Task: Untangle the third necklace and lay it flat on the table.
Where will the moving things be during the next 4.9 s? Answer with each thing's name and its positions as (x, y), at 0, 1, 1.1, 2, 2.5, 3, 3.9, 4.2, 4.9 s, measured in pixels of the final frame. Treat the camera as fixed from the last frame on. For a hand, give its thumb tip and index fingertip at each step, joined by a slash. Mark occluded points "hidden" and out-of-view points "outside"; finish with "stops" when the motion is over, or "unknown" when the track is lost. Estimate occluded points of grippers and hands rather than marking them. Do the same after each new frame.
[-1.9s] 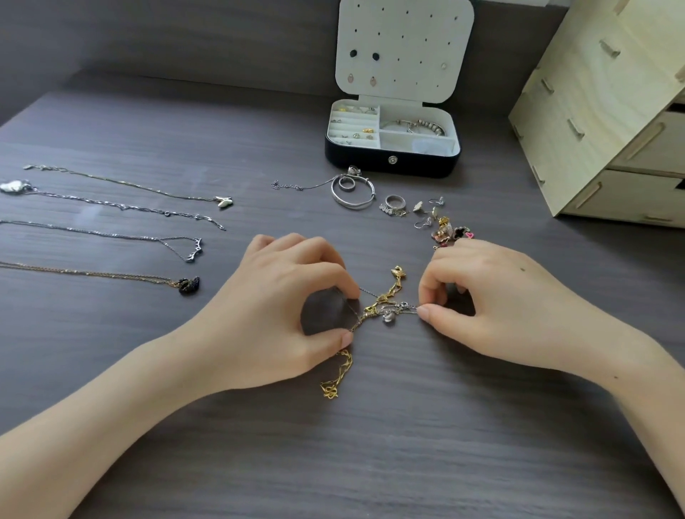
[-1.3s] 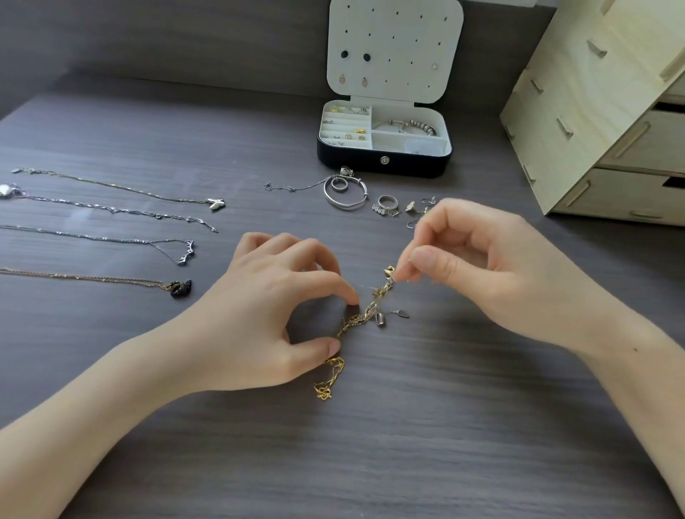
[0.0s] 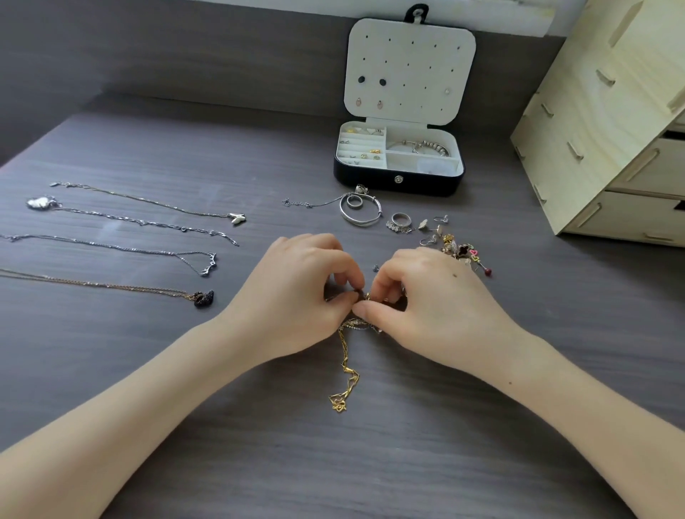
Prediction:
gold chain necklace: (347, 332) (382, 325) (382, 324) (388, 298) (393, 316) (390, 320) (382, 329) (383, 327) (392, 313)
thin silver chain with charms: (362, 323) (390, 307) (391, 306) (397, 309) (394, 313) (392, 313) (395, 322) (392, 319) (404, 308)
left hand: (358, 290)/(364, 292) (362, 285)/(363, 293) (361, 283)/(363, 290) (373, 335)/(390, 324) (368, 368)/(388, 353) (368, 369)/(379, 364) (379, 272)/(387, 269) (356, 245)/(360, 255) (376, 269)/(372, 271)
right hand: (346, 300)/(368, 301) (403, 271)/(409, 284) (404, 269)/(409, 280) (385, 288)/(405, 295) (424, 224)/(436, 236) (413, 244)/(420, 240) (394, 303)/(392, 311) (406, 300)/(410, 313) (408, 280)/(414, 287)

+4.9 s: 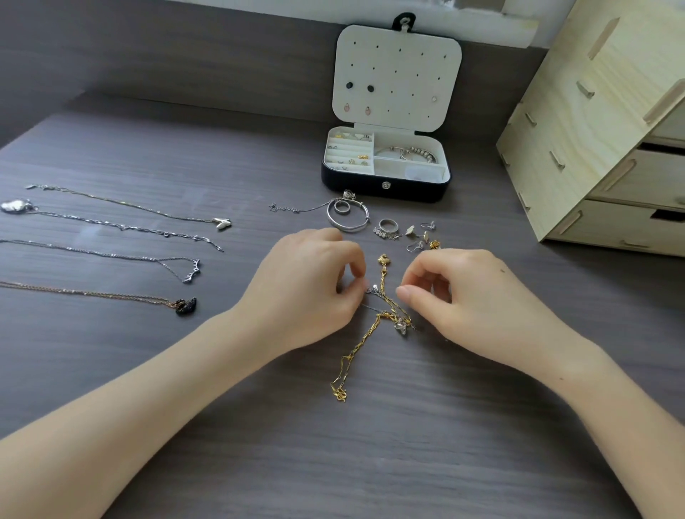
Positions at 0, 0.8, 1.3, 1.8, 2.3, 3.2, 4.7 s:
gold chain necklace: (379, 320) (379, 330) (386, 332) (382, 333) (372, 338) (380, 334) (411, 305)
thin silver chain with charms: (391, 315) (390, 322) (398, 316) (389, 317) (367, 308) (377, 313) (404, 301)
left hand: (363, 276)/(360, 277) (374, 259)/(371, 264) (373, 257)/(379, 266) (385, 244)/(392, 247) (381, 240)/(385, 244) (381, 241)/(384, 243) (393, 347)/(407, 330)
right hand: (395, 287)/(400, 294) (391, 312)/(404, 308) (408, 294)/(415, 309) (397, 288)/(398, 292) (373, 309)/(375, 313) (379, 293)/(388, 289) (446, 234)/(448, 250)

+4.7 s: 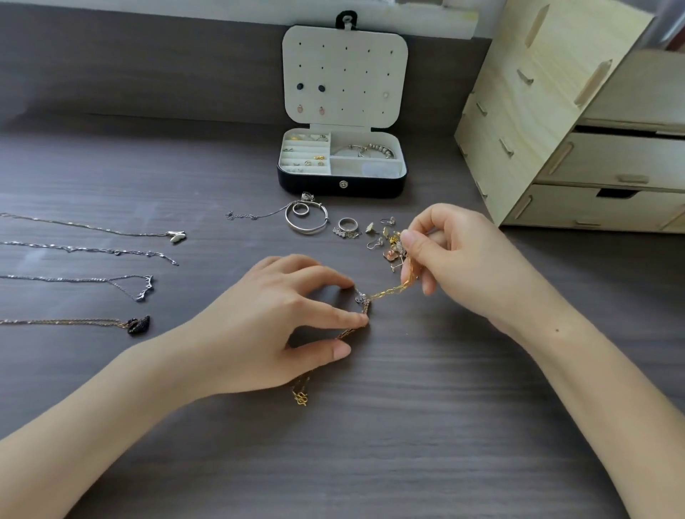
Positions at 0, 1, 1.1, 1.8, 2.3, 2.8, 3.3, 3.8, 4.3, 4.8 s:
gold chain necklace: (369, 303) (358, 340) (357, 340) (350, 326) (370, 305) (351, 321) (344, 319) (346, 316) (355, 308) (334, 325)
thin silver chain with charms: (362, 300) (359, 329) (358, 329) (364, 318) (365, 323) (363, 320) (362, 316) (359, 321) (360, 320) (355, 319)
left hand: (352, 346)/(368, 328) (360, 353)/(348, 348) (343, 344)/(341, 347) (354, 336)/(342, 314) (370, 326)/(367, 332) (360, 315)/(364, 323) (356, 312)/(355, 326) (356, 334)/(340, 331) (351, 302)/(354, 312) (353, 296)/(358, 316)
right hand: (398, 229)/(401, 245) (365, 340)/(384, 341) (366, 333)/(385, 338) (371, 298)/(385, 311) (376, 280)/(385, 290) (356, 303)/(354, 309) (365, 303)/(366, 313) (361, 308)/(359, 319) (364, 310)/(366, 326) (360, 307)/(347, 303)

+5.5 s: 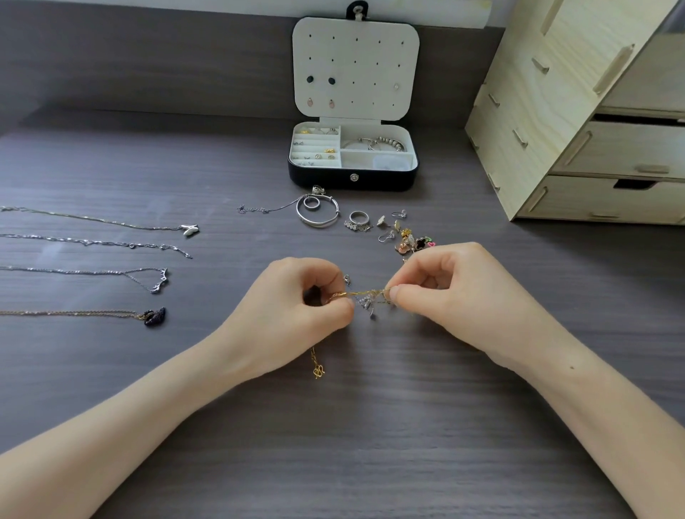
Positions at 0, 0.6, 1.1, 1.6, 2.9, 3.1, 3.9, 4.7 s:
gold chain necklace: (356, 294) (358, 286) (352, 299) (339, 315) (357, 296) (358, 299) (365, 320) (363, 330)
thin silver chain with charms: (369, 306) (368, 306) (360, 308) (359, 314) (358, 319) (359, 317) (374, 326) (383, 316)
left hand: (347, 303)/(328, 316) (360, 281)/(351, 309) (352, 279)/(345, 308) (375, 289)/(382, 307) (364, 255)/(354, 312) (366, 258)/(353, 318) (375, 284)/(365, 312) (376, 296)/(366, 317)
right hand: (385, 292)/(383, 302) (371, 304)/(361, 290) (357, 309)/(369, 311) (356, 328)/(365, 317) (374, 311)/(386, 330) (360, 305)/(367, 316) (375, 321)/(380, 327) (386, 304)/(400, 318)

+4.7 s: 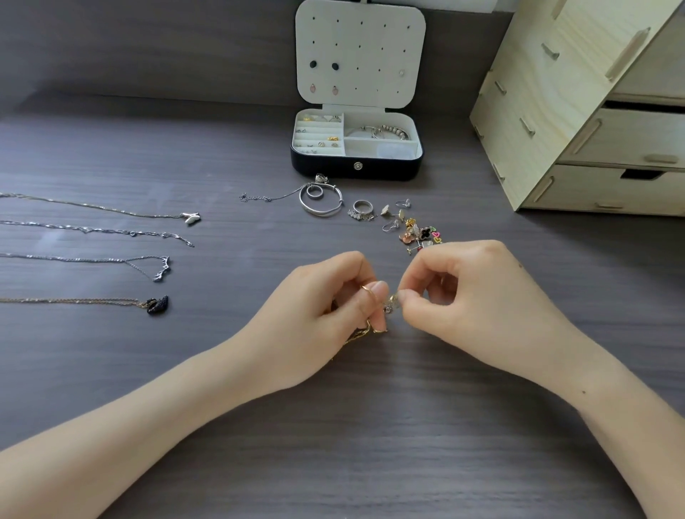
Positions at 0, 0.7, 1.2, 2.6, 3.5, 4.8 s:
gold chain necklace: (369, 319) (363, 326) (360, 320) (376, 260) (333, 295) (348, 273)
thin silver chain with charms: (390, 305) (379, 308) (377, 313) (371, 302) (342, 288) (371, 288)
left hand: (383, 285)/(372, 306) (368, 309)/(377, 285) (363, 300)/(373, 282) (354, 284)/(357, 281) (359, 237)/(369, 284) (340, 219)/(357, 251)
right hand: (393, 293)/(407, 306) (385, 300)/(392, 299) (390, 294)/(381, 289) (398, 257)/(403, 259) (367, 288)/(358, 287) (378, 283)/(395, 282)

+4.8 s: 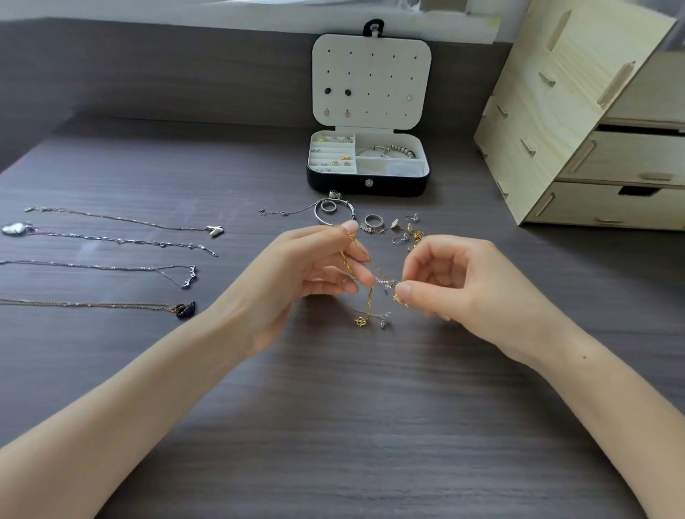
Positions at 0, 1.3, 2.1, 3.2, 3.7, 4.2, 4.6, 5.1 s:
gold chain necklace: (362, 280) (368, 273) (355, 276) (340, 278) (333, 271) (333, 270) (334, 267) (329, 269)
thin silver chain with charms: (383, 294) (384, 295) (357, 290) (356, 294) (346, 291) stops
left hand: (356, 231)/(370, 261) (360, 209)/(367, 249) (355, 206)/(358, 244) (333, 212)/(341, 244) (324, 248)/(335, 240) (314, 249)/(322, 229) (305, 247)/(315, 226) (311, 241)/(316, 190)
right hand: (389, 290)/(406, 289) (388, 268)/(392, 261) (374, 296)/(381, 300) (347, 237)/(348, 246) (344, 249)/(346, 242) (331, 229)/(325, 226) (352, 239)/(346, 236) (334, 238)/(337, 231)

